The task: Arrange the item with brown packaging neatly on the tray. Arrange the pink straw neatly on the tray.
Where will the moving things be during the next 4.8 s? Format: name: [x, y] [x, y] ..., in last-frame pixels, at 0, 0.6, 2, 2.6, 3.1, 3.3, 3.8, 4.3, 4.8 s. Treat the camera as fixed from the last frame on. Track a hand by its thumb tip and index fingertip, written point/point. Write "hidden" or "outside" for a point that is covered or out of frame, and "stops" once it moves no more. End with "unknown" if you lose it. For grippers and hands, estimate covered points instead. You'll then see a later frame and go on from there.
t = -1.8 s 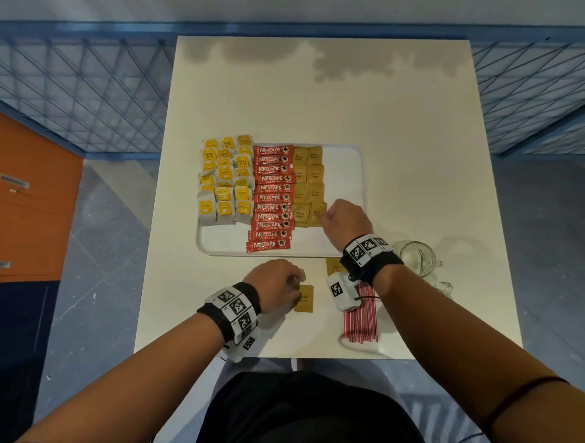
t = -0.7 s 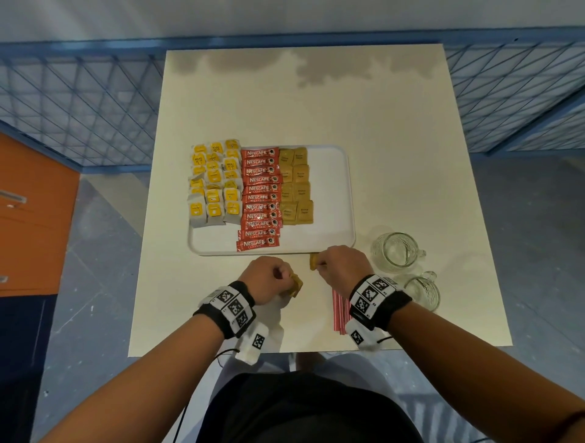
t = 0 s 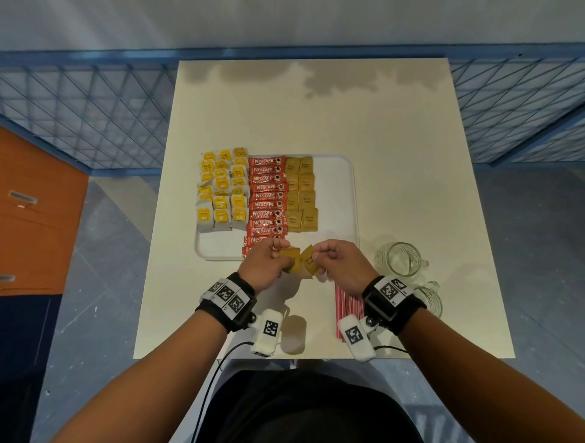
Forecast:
brown sugar packet: [291, 258] [284, 247] [279, 245] [290, 239] [294, 241] [294, 242] [292, 238] stops
brown sugar packet: [310, 260] [297, 250] [294, 239] [305, 233] [307, 238] stops
bunch of pink straws: [357, 316] [357, 316] [357, 316] [357, 316] [357, 316] [357, 316] [357, 316] [358, 304] [340, 315]
bunch of pink straws: [346, 304] [346, 304] [346, 304] [346, 304] [346, 304] [346, 304] [346, 304] [352, 311] [337, 326]
left hand: [289, 263]/[288, 249] [289, 249]/[287, 239] [269, 241]/[268, 237] [286, 232]/[285, 229] [288, 241]/[293, 237] [287, 242]/[294, 237] [302, 259]/[303, 253] [331, 303]/[347, 277] [327, 308]/[336, 282]
right hand: [316, 255]/[311, 255] [301, 248]/[299, 250] [292, 230]/[301, 235] [308, 226]/[307, 234] [312, 238]/[321, 252] [311, 236]/[319, 248] [341, 265]/[346, 268] [357, 302]/[364, 302] [335, 305]/[332, 295]

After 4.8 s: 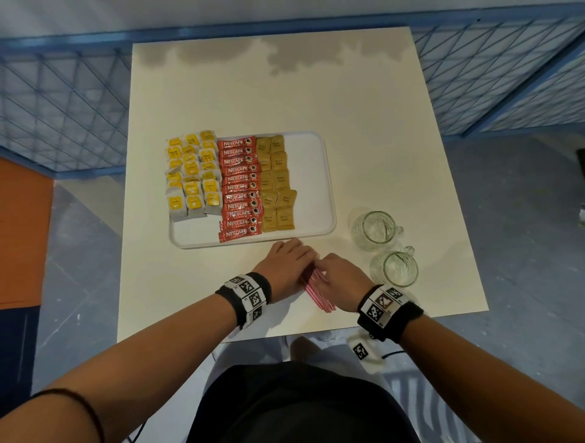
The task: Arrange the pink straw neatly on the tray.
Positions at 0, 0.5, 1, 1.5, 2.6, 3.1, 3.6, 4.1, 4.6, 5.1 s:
bunch of pink straws: [321, 287] [287, 266] [283, 264] [284, 259] [285, 238] [286, 240] [288, 230] [287, 224] [284, 193] [286, 160]
bunch of pink straws: [314, 293] [287, 275] [284, 270] [287, 267] stops
left hand: [309, 283]/[316, 257] [279, 277]/[276, 259] [279, 270]/[273, 261] [277, 259]/[274, 256] [293, 251]/[281, 262] [300, 251]/[285, 263] [306, 243]/[290, 248] [299, 231]/[286, 248] [297, 214]/[290, 223] [302, 184]/[294, 195]
right hand: [316, 278]/[314, 270] [290, 282]/[289, 256] [288, 271]/[290, 263] [301, 264]/[295, 259] [281, 213]/[291, 229] [278, 219]/[298, 238] [292, 200]/[304, 220] [287, 185]/[290, 215] [279, 186]/[285, 207] [278, 159]/[294, 170]

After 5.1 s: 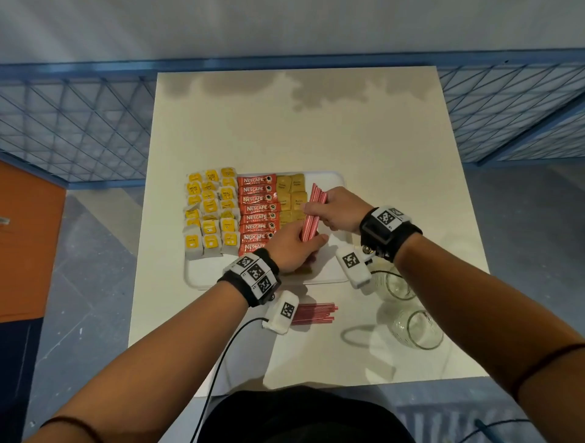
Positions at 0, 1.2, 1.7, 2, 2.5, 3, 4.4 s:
bunch of pink straws: [313, 215] [321, 203] [323, 204] [323, 204] [328, 204] [332, 204] [330, 195]
left hand: [325, 235]/[317, 244] [312, 207]/[310, 195] [321, 195]/[317, 191] [315, 199]/[318, 190] [326, 204]/[325, 186] [324, 206]/[324, 188] [329, 223]/[329, 207]
right hand: [302, 207]/[318, 220] [324, 191]/[330, 189] [325, 196]/[330, 193] [326, 197]/[329, 187] [332, 198]/[335, 191] [331, 197]/[333, 191] [343, 228]/[348, 219]

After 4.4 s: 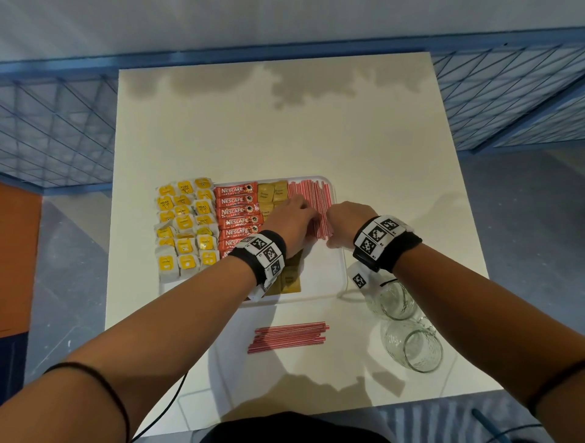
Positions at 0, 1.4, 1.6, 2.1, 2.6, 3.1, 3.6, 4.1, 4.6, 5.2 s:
bunch of pink straws: [288, 337] [290, 336] [289, 333] [292, 330] [293, 336] [296, 335] [295, 329] [297, 323] [295, 322] [303, 287]
left hand: [316, 236]/[316, 217] [278, 348]/[281, 328] [279, 345]/[280, 329] [278, 333]/[276, 322] [290, 339]/[278, 326] [284, 343]/[281, 336] [308, 332]/[286, 355] [280, 320]/[296, 342] [282, 310]/[298, 334] [303, 307]/[299, 328]
right hand: [332, 240]/[337, 229] [301, 347]/[301, 327] [301, 336]/[301, 327] [319, 342]/[316, 338] [320, 346]/[317, 343] [303, 333]/[305, 330] [295, 304]/[312, 325] [299, 283]/[304, 308] [289, 285]/[323, 319] [298, 283]/[314, 298]

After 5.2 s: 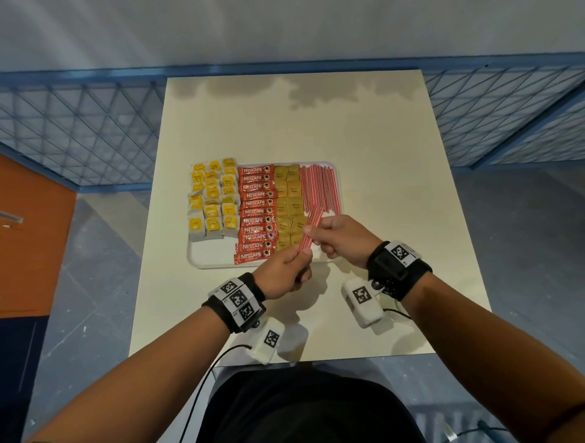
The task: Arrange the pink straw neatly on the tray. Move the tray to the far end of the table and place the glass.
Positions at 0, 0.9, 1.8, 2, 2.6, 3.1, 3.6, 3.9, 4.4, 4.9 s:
bunch of pink straws: [310, 233] [322, 235] [324, 235] [323, 235] [326, 235] [324, 236] [324, 235] [320, 231] stops
left hand: [309, 250]/[306, 265] [312, 235]/[312, 239] [316, 223]/[308, 232] [313, 221]/[306, 233] [313, 223]/[305, 236] [313, 222]/[304, 234] [298, 221]/[290, 227] [260, 223]/[248, 226] [208, 241]/[183, 237] [187, 247]/[193, 250]
right hand: [306, 228]/[318, 242] [319, 223]/[330, 225] [330, 220]/[341, 223] [330, 220]/[342, 223] [341, 217]/[344, 222] [324, 219]/[334, 223] [325, 210]/[335, 212] [324, 219]/[343, 208] [313, 234]/[341, 221] [324, 231]/[338, 241]

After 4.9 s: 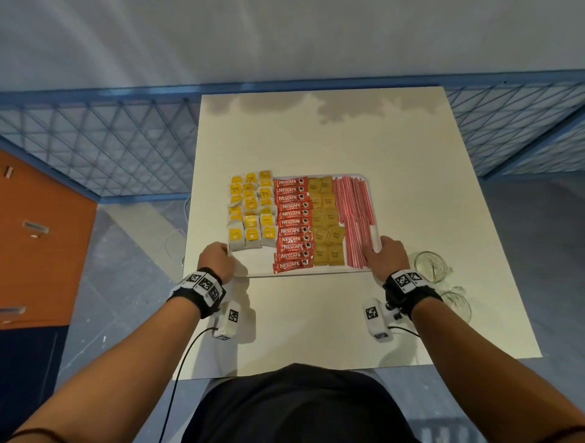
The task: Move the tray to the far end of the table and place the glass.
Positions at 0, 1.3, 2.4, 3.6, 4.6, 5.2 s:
white tray: [303, 225] [292, 204] [277, 132] [273, 122] [272, 119] [275, 123]
left hand: [227, 257]/[233, 259] [213, 231]/[213, 221] [207, 154]/[207, 153] [210, 145]/[212, 146] [214, 145]/[207, 142] [258, 203]/[261, 201]
right hand: [361, 241]/[372, 250] [377, 228]/[378, 226] [354, 149]/[356, 150] [340, 139]/[339, 142] [334, 137]/[338, 133] [332, 203]/[329, 201]

